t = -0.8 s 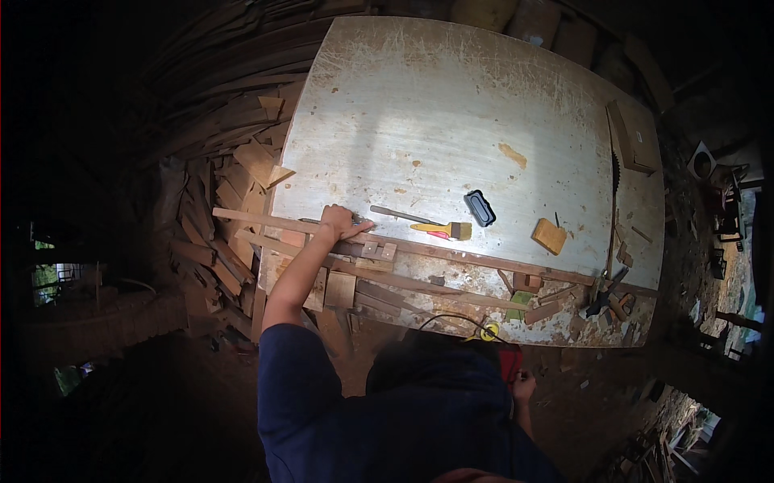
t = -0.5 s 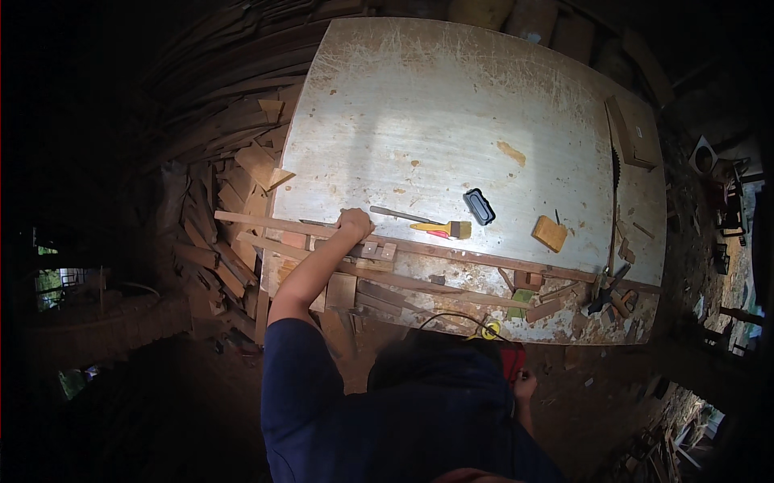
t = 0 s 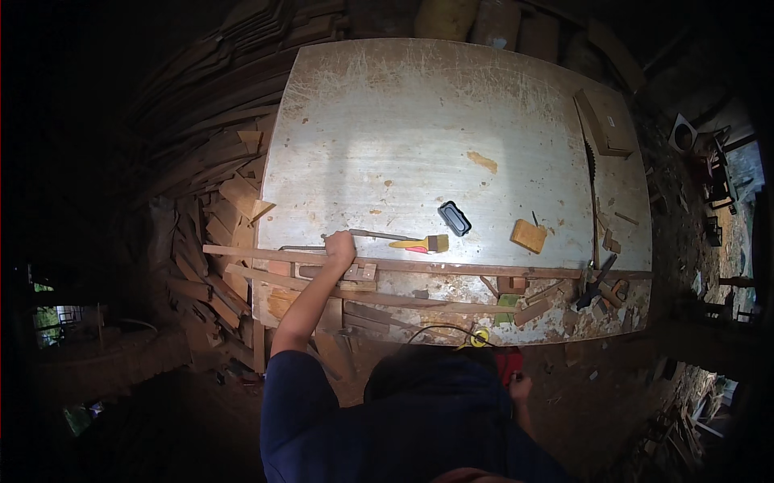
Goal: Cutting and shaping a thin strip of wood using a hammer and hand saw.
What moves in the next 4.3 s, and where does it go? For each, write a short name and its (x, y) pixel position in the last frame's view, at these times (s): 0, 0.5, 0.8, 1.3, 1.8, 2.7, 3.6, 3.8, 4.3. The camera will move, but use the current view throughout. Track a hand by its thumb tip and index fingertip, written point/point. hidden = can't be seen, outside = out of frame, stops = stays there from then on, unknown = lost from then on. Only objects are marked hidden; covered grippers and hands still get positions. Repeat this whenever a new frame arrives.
L-shaped metal hex key: (317, 249) (377, 240) stops
blue pen: hidden (338, 251) (343, 251) (345, 251) (340, 250) (307, 282) (296, 270) stops
left hand: (347, 246)/(347, 243) (380, 232)/(377, 232) (338, 251)/(328, 245) (340, 251)/(331, 250) (342, 249)/(329, 249) (307, 285)/(305, 281) (272, 214)/(271, 210) (280, 212)/(271, 213) (286, 215)/(263, 210)
right hand: (513, 374)/(514, 372) (519, 368)/(518, 367) (522, 375)/(521, 376) (523, 372)/(523, 371) (522, 370)/(521, 370) (523, 366)/(524, 366) (536, 384)/(536, 385) (533, 376)/(533, 377) (528, 363)/(528, 364)

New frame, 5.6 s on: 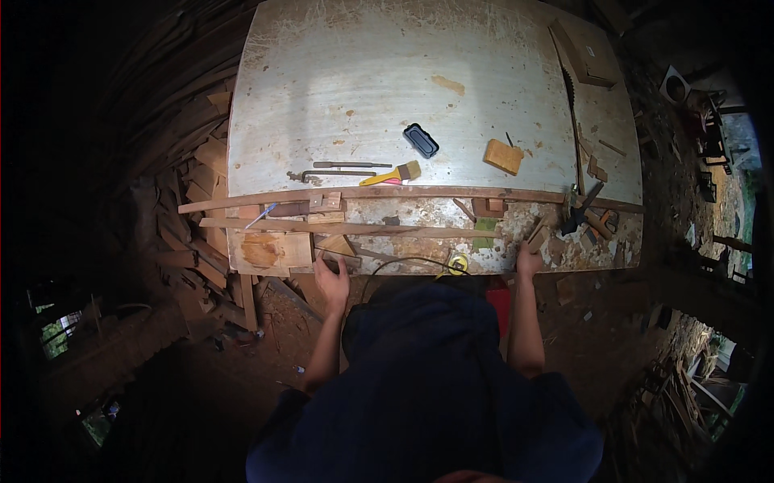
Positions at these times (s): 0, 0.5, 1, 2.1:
flat brown wood piece: (537, 237) (388, 211) stops
orange-tan wooden block: (503, 156) (503, 156) (496, 155) (428, 217)
left hand: (341, 257)/(321, 250) (337, 274)/(323, 267) (353, 261)/(342, 251) (382, 226)/(377, 214)
right hand: (521, 240)/(526, 244) (400, 225)/(401, 203) (488, 166)/(493, 136) (441, 230)/(438, 203)

